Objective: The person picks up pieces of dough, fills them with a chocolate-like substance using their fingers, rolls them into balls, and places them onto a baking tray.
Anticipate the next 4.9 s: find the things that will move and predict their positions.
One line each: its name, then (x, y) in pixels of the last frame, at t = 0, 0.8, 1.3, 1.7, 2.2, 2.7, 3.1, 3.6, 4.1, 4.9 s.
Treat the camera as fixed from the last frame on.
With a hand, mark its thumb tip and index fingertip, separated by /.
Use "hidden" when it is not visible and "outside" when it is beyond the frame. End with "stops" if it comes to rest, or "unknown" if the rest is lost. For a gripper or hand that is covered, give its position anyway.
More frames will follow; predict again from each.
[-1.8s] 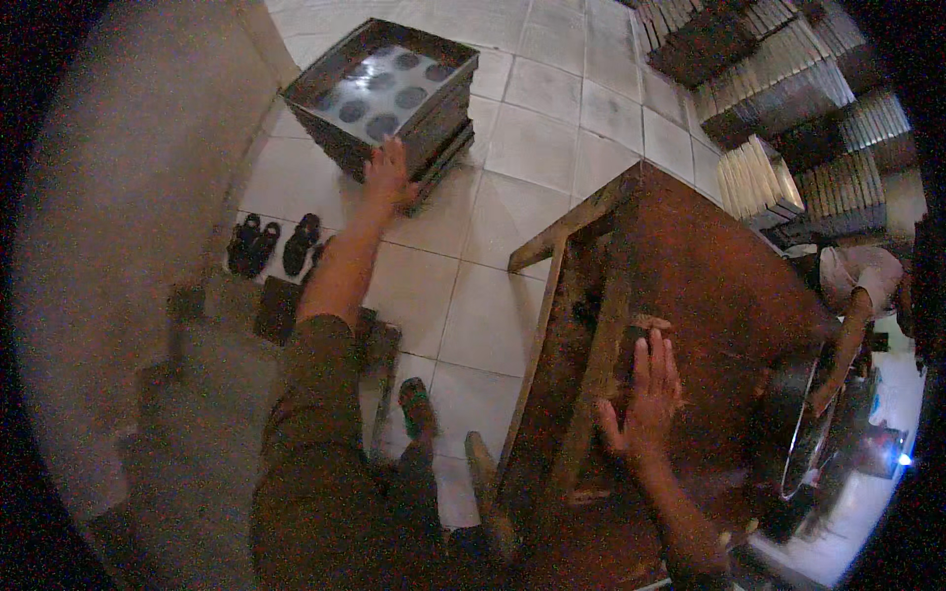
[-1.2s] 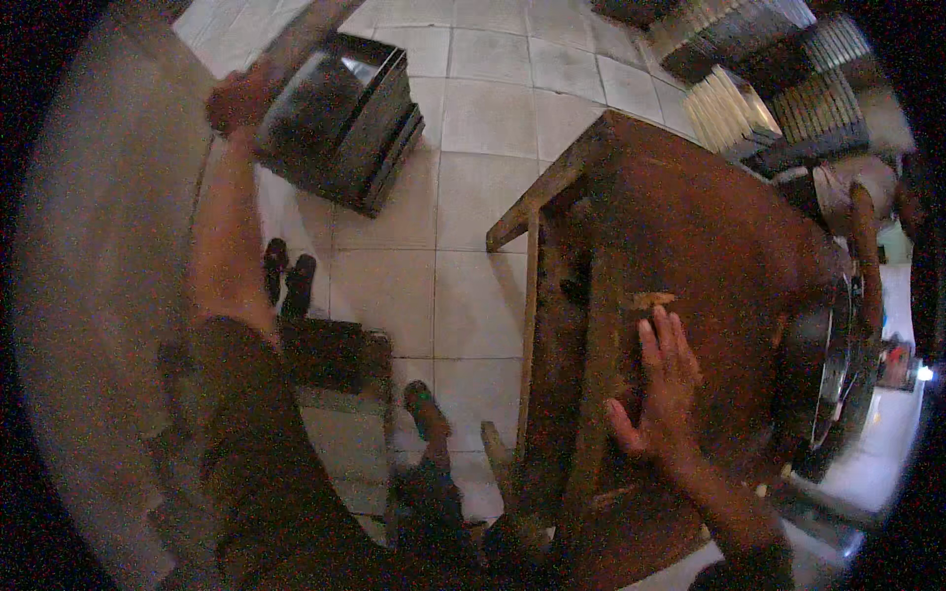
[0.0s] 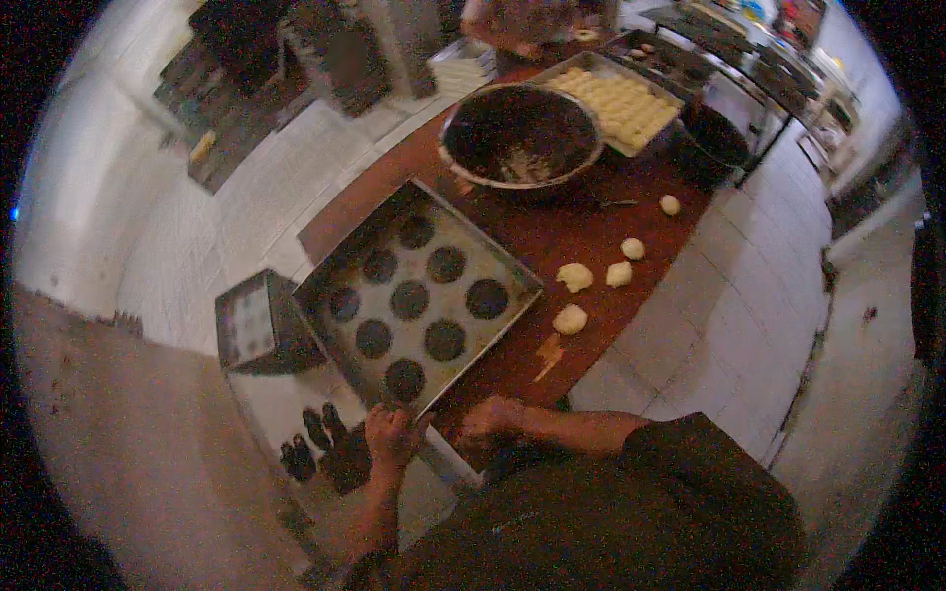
square metal baking tray: (411, 300) (430, 298) (430, 298) (428, 302) (408, 335) (415, 329) (416, 326) (415, 324) (419, 318) (420, 330)
red-handled brush: (693, 111) (693, 111) (700, 126) (656, 102) (418, 312) (401, 367) (373, 280) (485, 316) (504, 288) (664, 170)
left hand: (425, 418)/(403, 416) (513, 387)/(494, 373) (513, 392)/(486, 383) (499, 380)/(468, 375) (493, 378)/(483, 378) (500, 378)/(490, 373) (500, 378)/(489, 374) (495, 384)/(485, 384) (494, 384)/(483, 384) (482, 406)/(455, 408)
right hand: (481, 440)/(468, 433) (704, 133)/(713, 141) (691, 133)/(698, 133) (657, 125)/(648, 114) (438, 301)/(431, 302) (377, 354)/(377, 361) (384, 303)/(391, 316) (450, 294)/(449, 301) (500, 282)/(495, 280) (662, 171)/(656, 168)

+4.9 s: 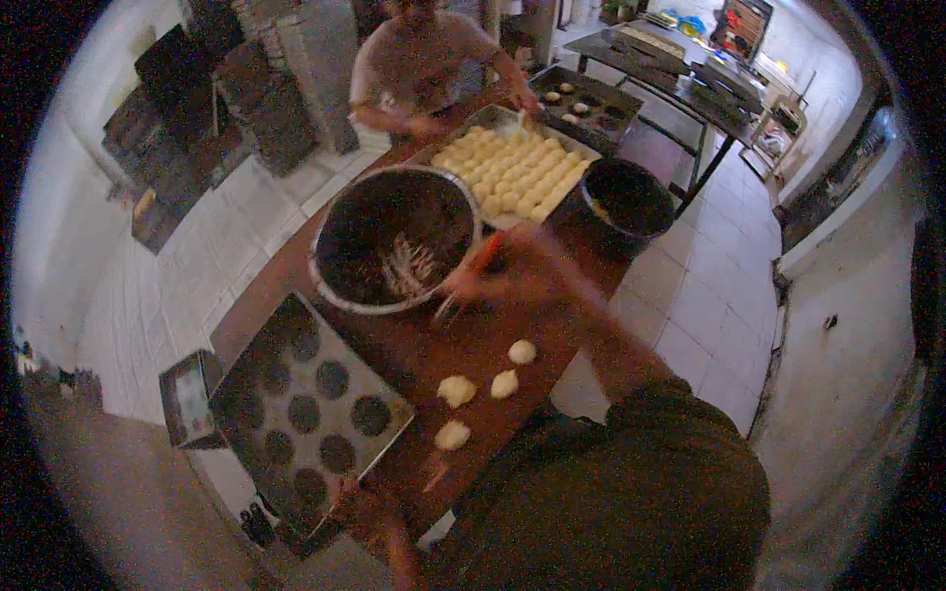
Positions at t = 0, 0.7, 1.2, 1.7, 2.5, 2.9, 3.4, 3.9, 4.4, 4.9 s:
red-handled brush: (476, 269) (575, 191) (573, 180) (573, 180) (573, 180) (573, 180) (573, 180) (573, 180) (573, 180) hidden
smooth dough ball: (554, 292) (554, 292) (554, 292) (543, 306) (343, 408) stops
smooth dough ball: (522, 352) (522, 352) (522, 352) (522, 352) (522, 352) (505, 376) (490, 357) (492, 361) (334, 431) (307, 450)
left hand: (366, 479)/(341, 480) (370, 501)/(335, 502) (387, 499)/(358, 499) (381, 513)/(354, 521) (386, 467)/(357, 490) (386, 473)/(368, 481) (368, 480)/(337, 498) (365, 477)/(353, 495) (371, 467)/(339, 482) (383, 452)/(350, 469)
right hand: (468, 274)/(468, 267) (574, 213)/(584, 207) (565, 214)/(571, 210) (543, 312)/(542, 297) (391, 392)/(391, 381) (493, 363)/(496, 354) (480, 371)/(477, 349) (492, 365)/(487, 355) (348, 433)/(332, 417) (309, 425)/(310, 443)

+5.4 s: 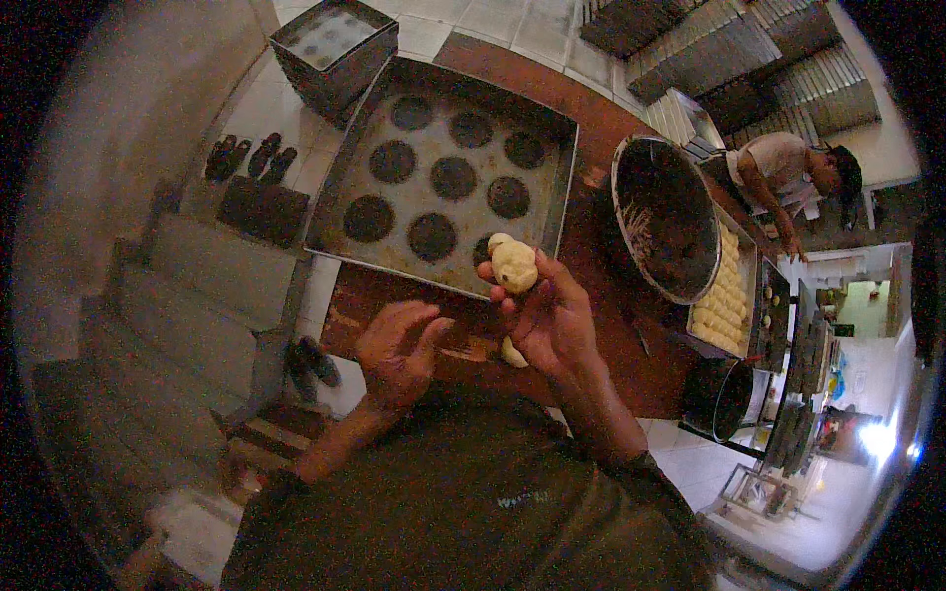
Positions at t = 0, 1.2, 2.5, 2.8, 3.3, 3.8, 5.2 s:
smooth dough ball: (514, 266) (445, 232) (466, 242) stops
pale dough piece: (513, 352) (513, 352) (482, 350) (471, 340) (482, 344) (504, 364) (608, 362)
metal spoon: (640, 334) (640, 334) (671, 276) (629, 203) (626, 227) (656, 295) hidden
left hand: (448, 328)/(430, 298) (434, 316)/(423, 322) (480, 353)/(464, 335) (466, 343)/(449, 320) (482, 347)/(461, 326) (492, 362)/(488, 335) (582, 351)/(573, 324)
right hand: (544, 252)/(498, 248) (446, 249)/(455, 207) (655, 296)/(658, 280) (629, 211)/(628, 205) (630, 223)/(632, 220) (664, 303)/(642, 287) (608, 382)/(610, 337)

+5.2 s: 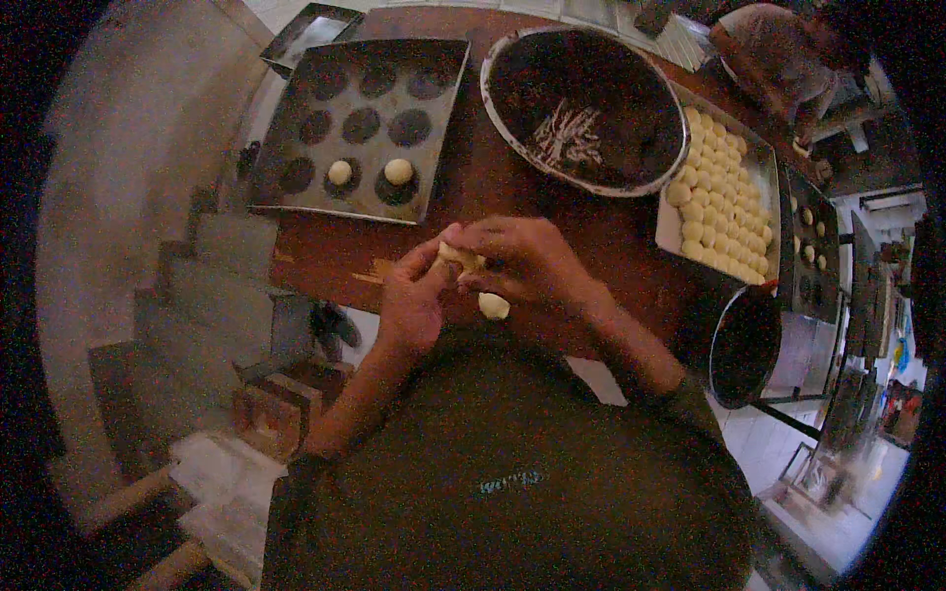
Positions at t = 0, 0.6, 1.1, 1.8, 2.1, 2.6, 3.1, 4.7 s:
pale dough piece: (460, 259) (468, 246) (497, 269) (627, 308) (623, 319) (610, 306) (415, 121) (373, 114)
pale dough piece: (494, 306) (494, 306) (494, 306) (494, 306) (494, 306) (494, 306) (494, 306) (368, 271)
metal spoon: hidden (564, 248) (564, 248) (564, 248) (564, 248) (564, 248) hidden (568, 126)
left hand: (453, 256)/(455, 229) (480, 251)/(465, 222) (513, 272)/(502, 265) (360, 272)/(339, 243) (330, 272)/(303, 249) (314, 253)/(276, 239) (373, 235)/(327, 219) (380, 285)/(372, 254)
right hand: (470, 286)/(453, 225) (491, 274)/(479, 240) (514, 289)/(519, 249) (609, 296)/(623, 292) (605, 308)/(617, 300) (602, 303)/(615, 291) (416, 137)/(427, 118) (569, 147)/(571, 135)

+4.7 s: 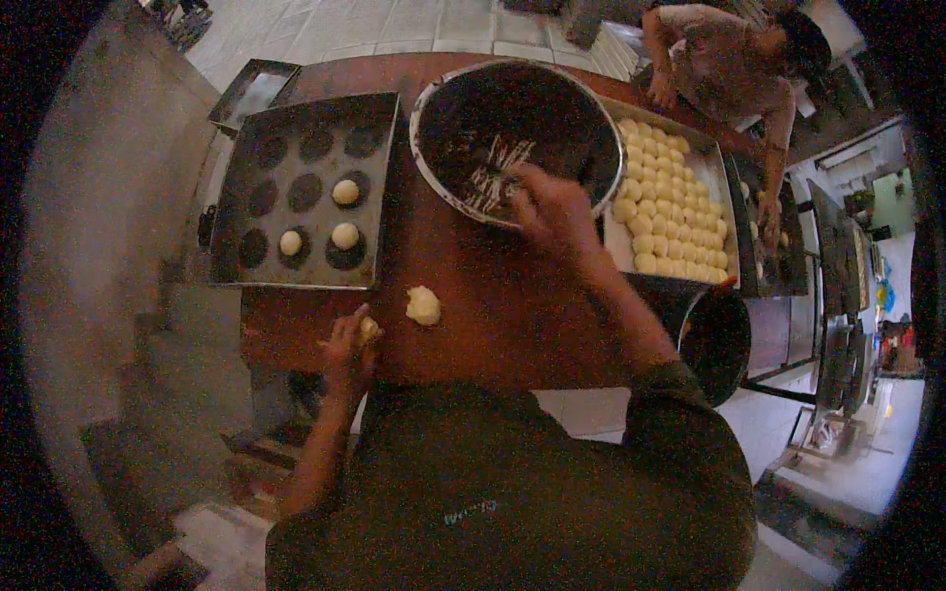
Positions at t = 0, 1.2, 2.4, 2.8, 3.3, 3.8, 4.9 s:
pale dough piece: (367, 329) (372, 350) (389, 311) (409, 310) (410, 309) (434, 331) (490, 312)
metal spoon: (510, 183) (514, 229) (528, 269) stops
left hand: (379, 339)/(366, 315) (372, 340)/(369, 325) (370, 313)/(385, 292) (394, 311)/(398, 285) (430, 304)/(414, 276) (444, 340)/(432, 311) (339, 313)/(305, 299)
right hand: (514, 197)/(514, 186) (530, 233)/(508, 227) (414, 346)/(409, 256) (434, 315)/(423, 293) (439, 314)/(428, 293) (439, 350)/(438, 321) (488, 316)/(486, 297)

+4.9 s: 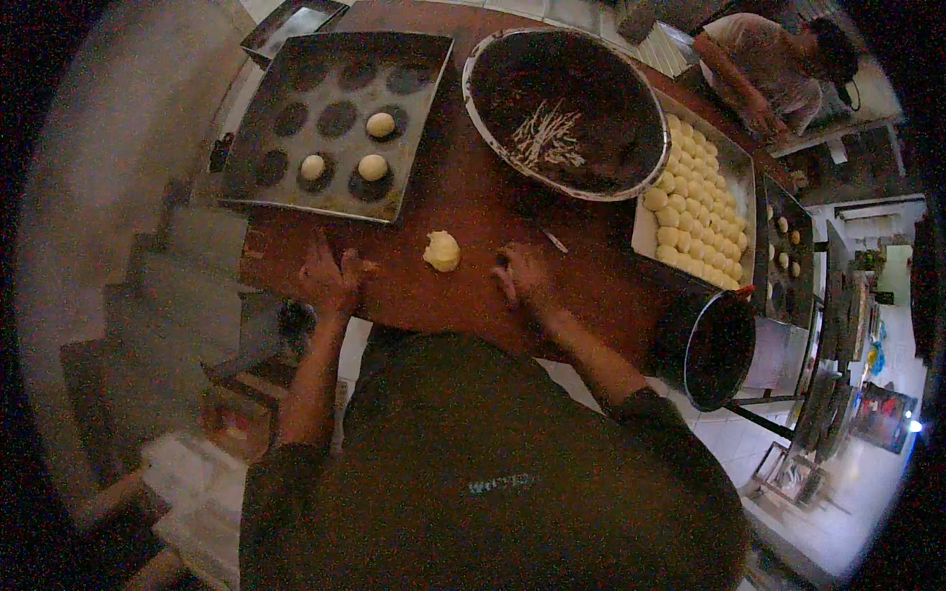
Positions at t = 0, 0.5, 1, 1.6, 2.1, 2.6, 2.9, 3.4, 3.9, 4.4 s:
pale dough piece: (508, 272) (532, 289) (351, 114) (327, 115) (345, 115) stops
lumpy dough piece: (440, 251) (440, 251) (440, 251) (440, 251) (440, 251) (440, 251) (450, 246) (520, 229) (525, 230) (472, 242)
metal spoon: (551, 238) (551, 238) (551, 238) (551, 238) (551, 238) (556, 237) (574, 175) (567, 166) (580, 178) (530, 246)
left hand: (350, 252)/(316, 235) (370, 248)/(335, 231) (394, 249)/(366, 235) (368, 257)/(348, 242) (364, 120)/(335, 106) (424, 171)/(420, 142) (450, 263)/(459, 230) (514, 245)/(530, 204) (521, 243)/(534, 218) (468, 265)/(476, 245)
right hand: (505, 277)/(506, 256) (525, 297)/(524, 276) (351, 126)/(354, 106) (493, 248)/(496, 236) (555, 281)/(560, 269) (542, 250)/(547, 235) (570, 201)/(572, 180) (577, 181)/(571, 176) (603, 183)/(585, 184) (544, 271)/(534, 247)

